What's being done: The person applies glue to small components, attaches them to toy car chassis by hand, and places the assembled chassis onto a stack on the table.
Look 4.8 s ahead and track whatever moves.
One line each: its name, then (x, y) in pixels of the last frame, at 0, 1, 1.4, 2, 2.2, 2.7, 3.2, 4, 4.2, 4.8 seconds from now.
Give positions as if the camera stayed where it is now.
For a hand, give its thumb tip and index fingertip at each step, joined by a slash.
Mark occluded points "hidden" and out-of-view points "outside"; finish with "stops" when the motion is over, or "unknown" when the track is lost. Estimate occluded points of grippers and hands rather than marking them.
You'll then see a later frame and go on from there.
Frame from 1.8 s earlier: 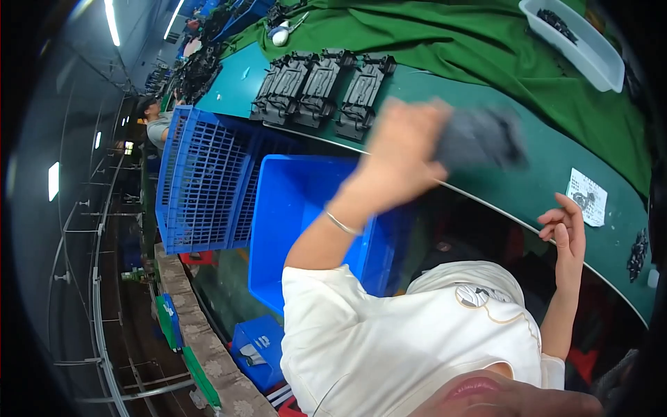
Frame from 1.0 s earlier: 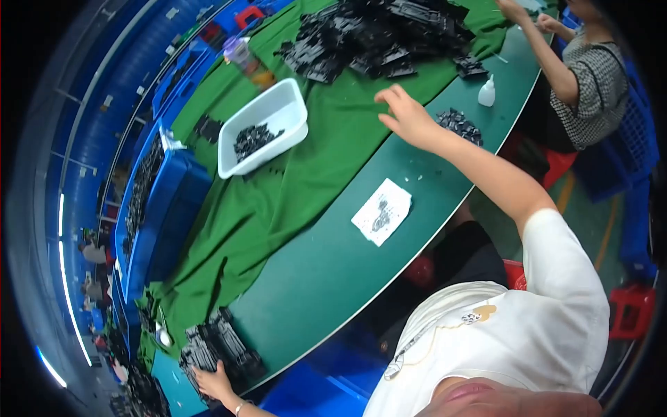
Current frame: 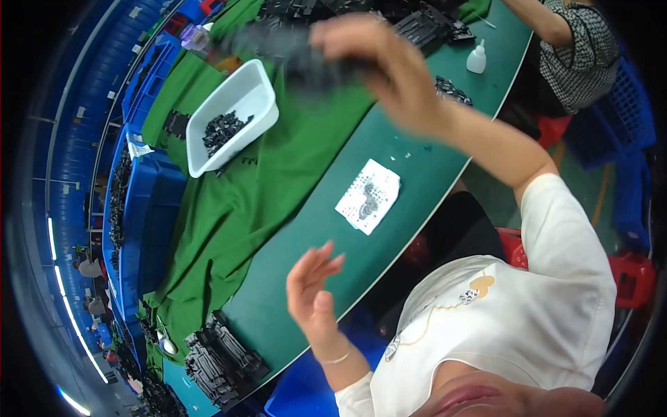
black toy car chassis: (297, 54) (335, 268) (344, 278) (343, 279) (343, 274) (342, 280) (343, 280) (340, 284) stops
small black plastic component: hidden hidden (399, 169) (373, 192) (374, 190) (368, 205) (366, 207) (393, 230) (391, 243) (388, 245)
left hand: (318, 293)/(306, 255) (372, 261)/(359, 231) (378, 272)/(367, 241) (378, 267)/(367, 243) (379, 265)/(369, 240) (380, 266)/(373, 242) (382, 267)/(373, 242) stops
right hand: (357, 70)/(338, 52) (425, 84)/(422, 78) (400, 165)/(397, 162) (377, 194)/(370, 188) (383, 192)/(376, 187) (377, 206)/(366, 201) (375, 205)/(361, 202) (398, 236)/(397, 222) (397, 248)/(395, 237) (394, 251)/(390, 243)

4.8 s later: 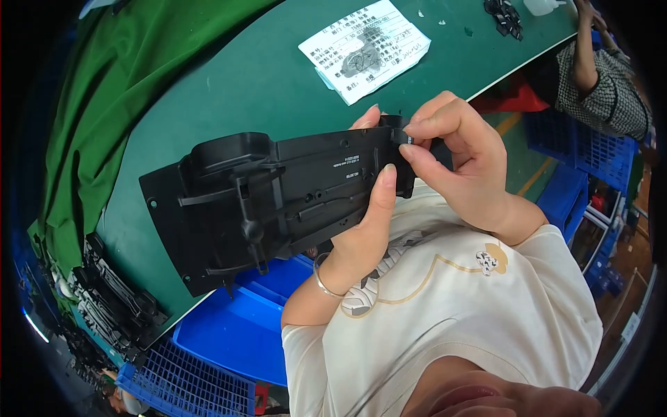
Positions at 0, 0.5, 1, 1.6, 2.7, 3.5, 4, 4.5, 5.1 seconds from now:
black toy car chassis: (287, 196) (288, 203) (290, 207) (304, 190) (290, 202) (288, 202) (289, 201) (272, 198) (276, 212)
small black plastic component: hidden hidden hidden hidden (367, 64) (363, 63) (361, 64) (415, 189) (381, 210)
left hand: (396, 168)/(368, 120) (395, 174)/(370, 117) (399, 173)/(374, 119) (391, 167)/(362, 116) (385, 172)/(361, 120) (384, 173)/(366, 124) (384, 174)/(368, 124) (367, 176)/(335, 116) (308, 223)/(291, 117)
right hand: (407, 150)/(414, 135) (408, 149)/(416, 137) (411, 151)/(419, 135) (507, 34)/(509, 29) (386, 67)/(379, 54) (381, 67)/(375, 57) (377, 63)/(368, 53) (424, 193)/(422, 174) (394, 216)/(392, 210)

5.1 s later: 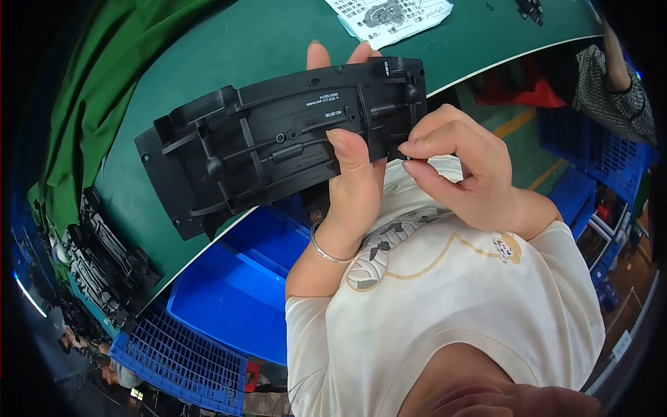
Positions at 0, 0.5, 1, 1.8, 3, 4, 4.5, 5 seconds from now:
black toy car chassis: (287, 138) (288, 143) (289, 149) (289, 165) (299, 165) (80, 322) (85, 297) (83, 292)
right hand: (413, 166)/(414, 152) (413, 165)/(410, 152) (414, 163)/(411, 151) (409, 162)/(424, 154) (437, 93)/(396, 82) (414, 132)/(385, 119) outside unknown

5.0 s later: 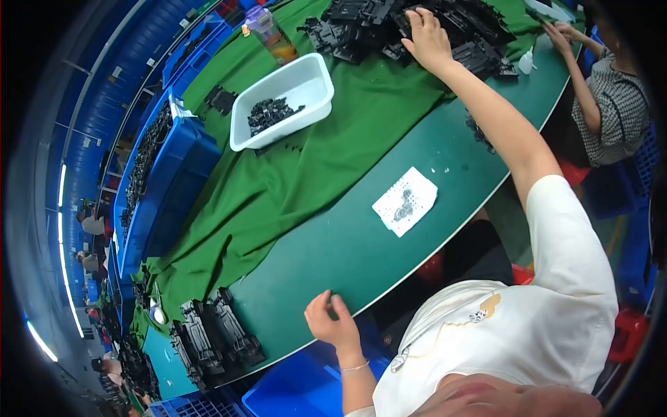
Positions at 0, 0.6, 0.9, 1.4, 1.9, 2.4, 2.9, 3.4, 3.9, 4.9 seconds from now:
black toy car chassis: (419, 21) (462, 29) (383, 269) (368, 271) (370, 266) (368, 268) (366, 269) (362, 270) stops
small black plastic component: hidden hidden hidden hidden (463, 123) (454, 147) (417, 193) (405, 208) (398, 212) (408, 223)
left hand: (333, 301)/(326, 295) (341, 295)/(337, 284) (392, 277)/(389, 236) (388, 267)/(374, 241) (384, 271)/(376, 244) (382, 268)/(376, 242) (382, 269)/(376, 243) (380, 270)/(375, 244) (380, 270)/(375, 243) (385, 266)/(374, 243)
right hand: (405, 45)/(409, 19) (463, 35)/(457, 16) (444, 275)/(424, 275) (469, 123)/(469, 115) (467, 124)/(465, 121) (454, 152)/(453, 147) (420, 195)/(414, 187) (413, 208)/(404, 204) (405, 210)/(399, 207) (413, 225)/(409, 217)

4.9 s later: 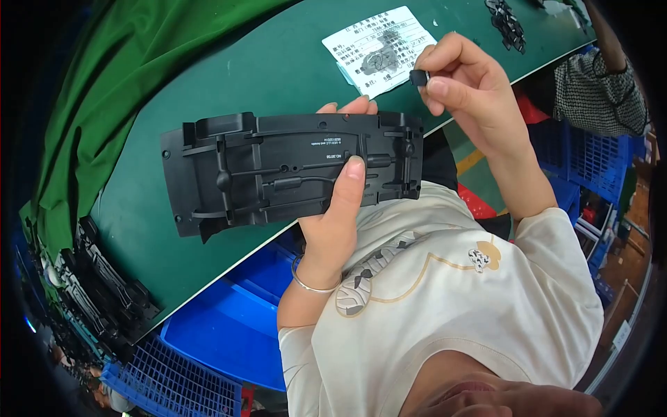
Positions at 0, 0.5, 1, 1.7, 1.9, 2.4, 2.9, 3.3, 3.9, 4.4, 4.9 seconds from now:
black toy car chassis: (297, 169) (309, 197) (317, 198) (328, 199) (329, 195) (326, 193) (319, 195) (315, 200) (312, 197) stops
small black plastic component: (419, 78) (409, 131) (406, 132) hidden hidden hidden hidden hidden hidden hidden hidden
small black plastic component: hidden hidden hidden hidden hidden hidden outside (411, 64) (403, 59) (391, 58) (384, 55)
left hand: (359, 156)/(328, 104) (390, 172)/(355, 114) unknown
right hand: (433, 86)/(424, 69) (417, 142)/(419, 125) (411, 141)/(417, 129) (441, 138)/(439, 93) (514, 35)/(513, 24) (492, 6)/(496, 2) outside (424, 62)/(421, 52) (417, 61)/(406, 51) (406, 61)/(396, 47) (400, 58)/(385, 48)

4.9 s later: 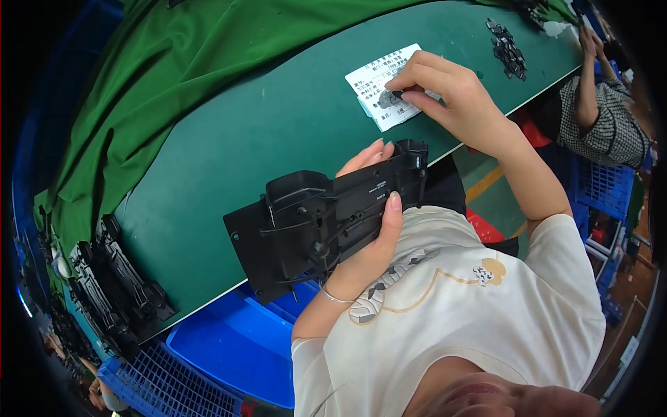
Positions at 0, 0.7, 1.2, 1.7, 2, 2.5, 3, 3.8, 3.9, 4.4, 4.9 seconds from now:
small black plastic component: (398, 93) (400, 86) (462, 91) (412, 93) (399, 95) (446, 123) (416, 217) (413, 216) (412, 216) (416, 213) hidden
left hand: (399, 196)/(373, 146) (400, 194)/(374, 145) (399, 191)/(377, 145) (406, 189)/(377, 145) (404, 189)/(380, 145) (403, 190)/(381, 145) (397, 188)/(387, 151) (403, 192)/(393, 153) (402, 192)/(393, 153) (409, 193)/(392, 151) (409, 192)/(376, 152)
right hand: (412, 95)/(399, 87) (415, 93)/(409, 81) (474, 98)/(462, 86) (427, 95)/(417, 85) (415, 95)/(404, 86) (454, 126)/(449, 115) (422, 224)/(424, 213) (420, 221)/(424, 211) (419, 221)/(423, 211) (417, 221)/(427, 215) (415, 217)/(426, 216)

